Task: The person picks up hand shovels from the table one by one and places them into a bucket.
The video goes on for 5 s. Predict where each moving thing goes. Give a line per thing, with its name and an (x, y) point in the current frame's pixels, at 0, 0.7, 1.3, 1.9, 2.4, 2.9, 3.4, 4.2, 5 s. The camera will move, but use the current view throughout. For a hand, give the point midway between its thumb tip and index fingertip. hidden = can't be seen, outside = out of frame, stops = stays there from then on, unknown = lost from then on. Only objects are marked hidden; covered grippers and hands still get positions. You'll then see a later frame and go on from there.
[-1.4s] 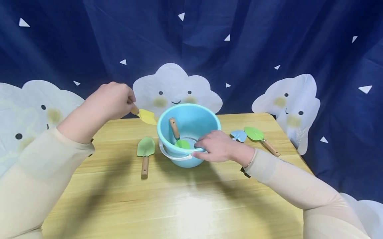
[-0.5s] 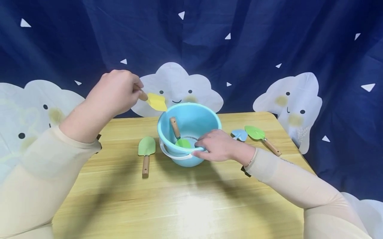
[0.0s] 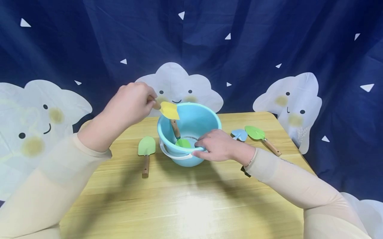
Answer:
yellow shovel with wooden handle: (164, 108) (177, 121) (183, 131) (187, 137) (189, 141) (191, 144) (190, 145) (187, 145) (185, 144)
left hand: (153, 102) (167, 115) (174, 124) (181, 132) (184, 135) (187, 136) (186, 139) (181, 142) (179, 138)

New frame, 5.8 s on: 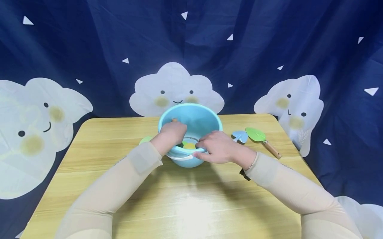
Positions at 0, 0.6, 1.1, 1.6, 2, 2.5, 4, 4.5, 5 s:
pale green shovel with wooden handle: (145, 140) (145, 140) (145, 140) (145, 140) (145, 140) (145, 140) (146, 154) stops
left hand: (179, 139) (187, 129) (179, 125) (161, 125) (153, 128) (146, 139) (146, 169) (146, 167) (142, 164)

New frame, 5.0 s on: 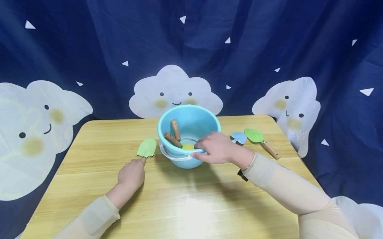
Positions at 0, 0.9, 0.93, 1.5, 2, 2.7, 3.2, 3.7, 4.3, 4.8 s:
pale green shovel with wooden handle: (145, 155) (141, 151) (141, 151) (140, 147) (140, 146) (141, 148) (142, 150) (142, 145) (140, 127) (141, 117)
left hand: (142, 165) (134, 161) (134, 161) (132, 153) (133, 151) (133, 148) (134, 147) (134, 141) (132, 123) (128, 110)

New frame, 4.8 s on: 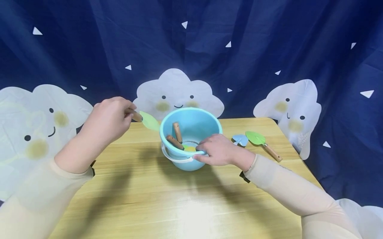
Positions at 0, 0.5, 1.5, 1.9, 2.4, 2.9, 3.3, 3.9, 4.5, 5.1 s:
pale green shovel with wooden handle: (144, 119) (152, 108) (180, 121) (187, 127) (193, 132) (198, 137) (197, 138) (195, 140) (193, 142) (191, 143)
left hand: (131, 112) (135, 103) (169, 117) (177, 122) (187, 129) (194, 132) (193, 130) (191, 135) (187, 140) (186, 140)

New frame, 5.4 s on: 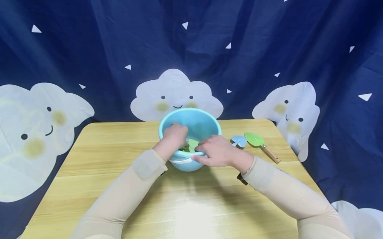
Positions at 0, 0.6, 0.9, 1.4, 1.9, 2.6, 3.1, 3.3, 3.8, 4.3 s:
left hand: (186, 141) (185, 148) (184, 148) (184, 148) (185, 146) (193, 133) (185, 141) (184, 144) (185, 156) (184, 158)

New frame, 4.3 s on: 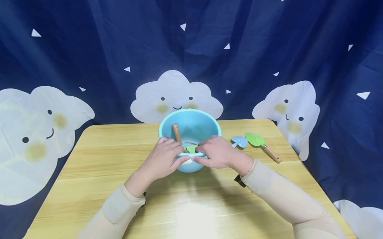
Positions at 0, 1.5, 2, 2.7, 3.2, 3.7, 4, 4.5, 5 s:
bright green leaf-shaped shovel with wooden handle: (263, 145) (263, 145) (263, 145) (263, 145) (263, 145) (256, 144) stops
right hand: (198, 159) (218, 140) (241, 132) (258, 136) (265, 143) (264, 146) (264, 146) stops

